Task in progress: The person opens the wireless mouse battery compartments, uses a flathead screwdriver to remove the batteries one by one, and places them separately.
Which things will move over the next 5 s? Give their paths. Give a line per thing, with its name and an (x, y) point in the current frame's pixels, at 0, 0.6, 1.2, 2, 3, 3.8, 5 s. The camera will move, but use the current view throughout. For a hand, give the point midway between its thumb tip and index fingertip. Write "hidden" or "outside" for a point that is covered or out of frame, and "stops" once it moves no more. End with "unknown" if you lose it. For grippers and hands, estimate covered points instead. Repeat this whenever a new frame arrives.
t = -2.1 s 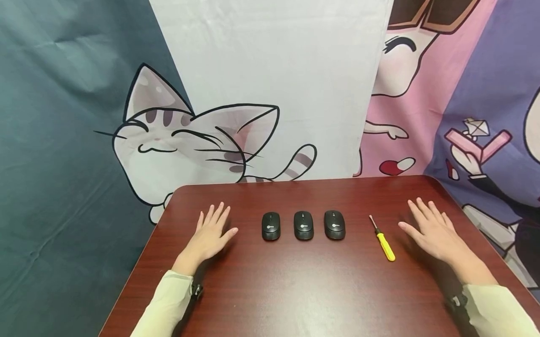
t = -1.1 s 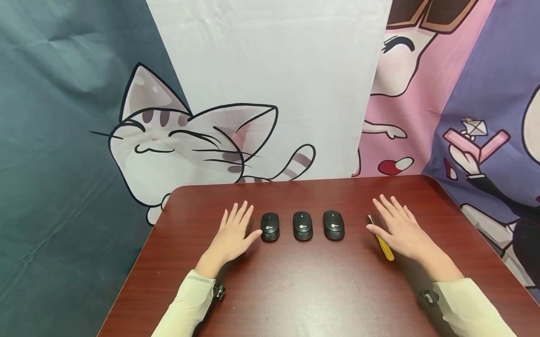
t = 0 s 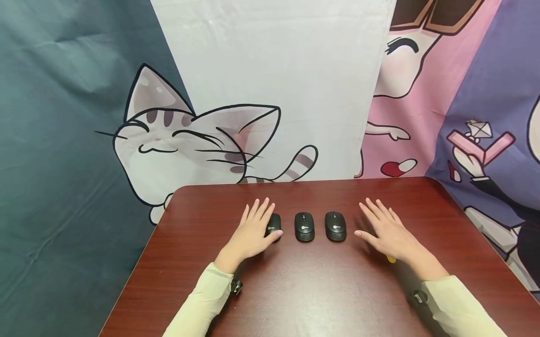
black wireless mouse: (336, 226) (336, 226) (336, 226) (336, 226) (336, 226) (336, 224) (323, 228)
left hand: (277, 218) (290, 219) (303, 222) (320, 226) (330, 228) (332, 223) (320, 220)
right hand: (359, 219) (354, 222) (348, 224) (342, 227) (340, 229) (341, 226) (328, 219)

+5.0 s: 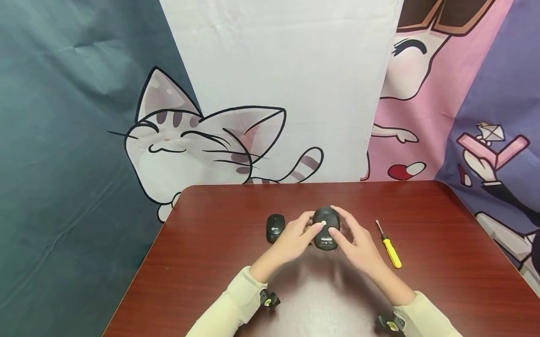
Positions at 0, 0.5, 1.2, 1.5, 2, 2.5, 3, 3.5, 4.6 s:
black wireless mouse: (326, 229) (318, 243) (315, 253) (315, 256) stops
black battery cover: (327, 214) (320, 226) (318, 237) stops
left hand: (323, 222) (315, 230) (311, 239) (310, 239) (309, 240) (314, 244) (315, 247) stops
right hand: (331, 220) (323, 233) (318, 243) (317, 246) (318, 245) (321, 244) (320, 244) (323, 237) (321, 241)

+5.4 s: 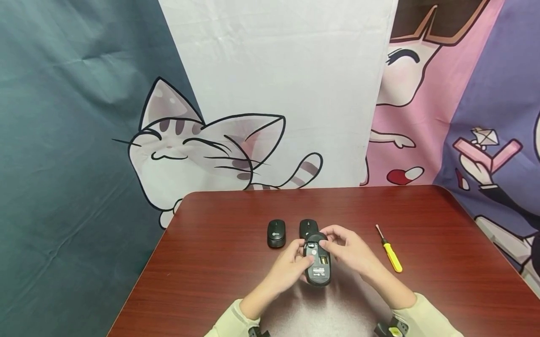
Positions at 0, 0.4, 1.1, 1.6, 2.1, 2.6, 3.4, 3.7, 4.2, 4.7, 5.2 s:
black battery cover: (319, 239) (320, 233) (331, 224) (339, 222) (344, 222) (349, 222) stops
right hand: (320, 242) (321, 237) (333, 227) (340, 225) (346, 224) (351, 224) (353, 225) (354, 226) (356, 225) stops

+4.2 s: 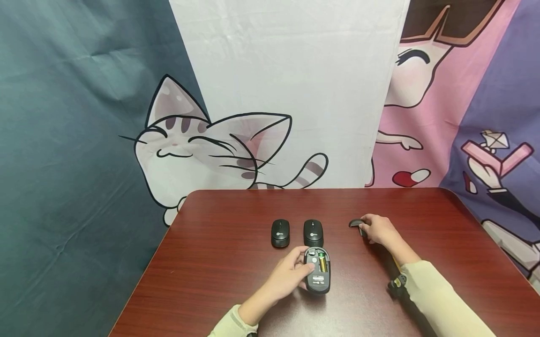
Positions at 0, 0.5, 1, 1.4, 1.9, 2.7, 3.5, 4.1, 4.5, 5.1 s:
black wireless mouse: (318, 271) (317, 270) (317, 268) (312, 264) (307, 260) (307, 255) (308, 254) (307, 253) (308, 254) (316, 252)
yellow-handled flathead screwdriver: (397, 259) (397, 259) (397, 259) (397, 259) (397, 259) (393, 250) (394, 249) (402, 232) (400, 230) (388, 233)
gold and green battery: (323, 263) (323, 263) (322, 260) (318, 258) (314, 257) (314, 255) (316, 255) (315, 257) (316, 258) (324, 256)
left hand: (314, 259) (314, 259) (313, 257) (309, 254) (306, 247) (305, 250) (305, 248) (304, 247) (306, 248) (312, 247)
right hand: (361, 226) (362, 224) (363, 223) (367, 225) (382, 234) (390, 248) (399, 256) (408, 235) (405, 228) (396, 231)

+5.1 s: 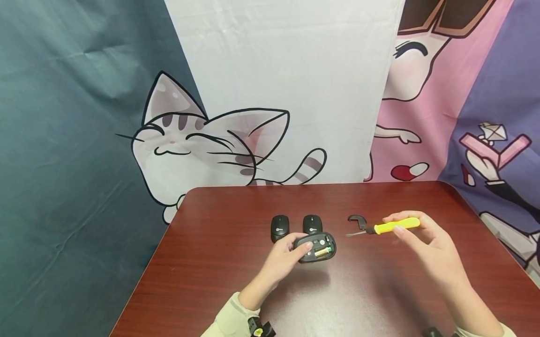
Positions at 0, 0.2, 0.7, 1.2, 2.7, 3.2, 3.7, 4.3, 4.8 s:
yellow-handled flathead screwdriver: (386, 227) (385, 230) (367, 242) (363, 244) (362, 237) (361, 240) (353, 244) (364, 235) (359, 238)
right hand: (394, 225) (391, 228) (373, 240) (368, 245) (367, 235) (368, 241) (356, 244) (376, 232) (373, 236)

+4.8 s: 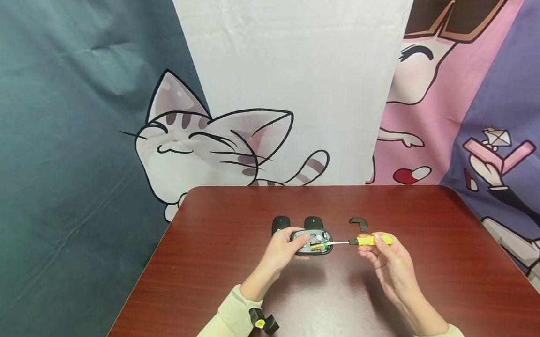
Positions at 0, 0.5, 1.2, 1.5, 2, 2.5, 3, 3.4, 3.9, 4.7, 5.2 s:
yellow-handled flathead screwdriver: (363, 241) (355, 239) (377, 226) (380, 223) (382, 220) (388, 223) (397, 229) (393, 234) (397, 236) (395, 237) (396, 240)
right hand: (375, 238) (369, 236) (393, 228) (394, 226) (387, 223) (395, 228) (401, 235) (400, 239) (402, 241) (399, 242) (399, 234)

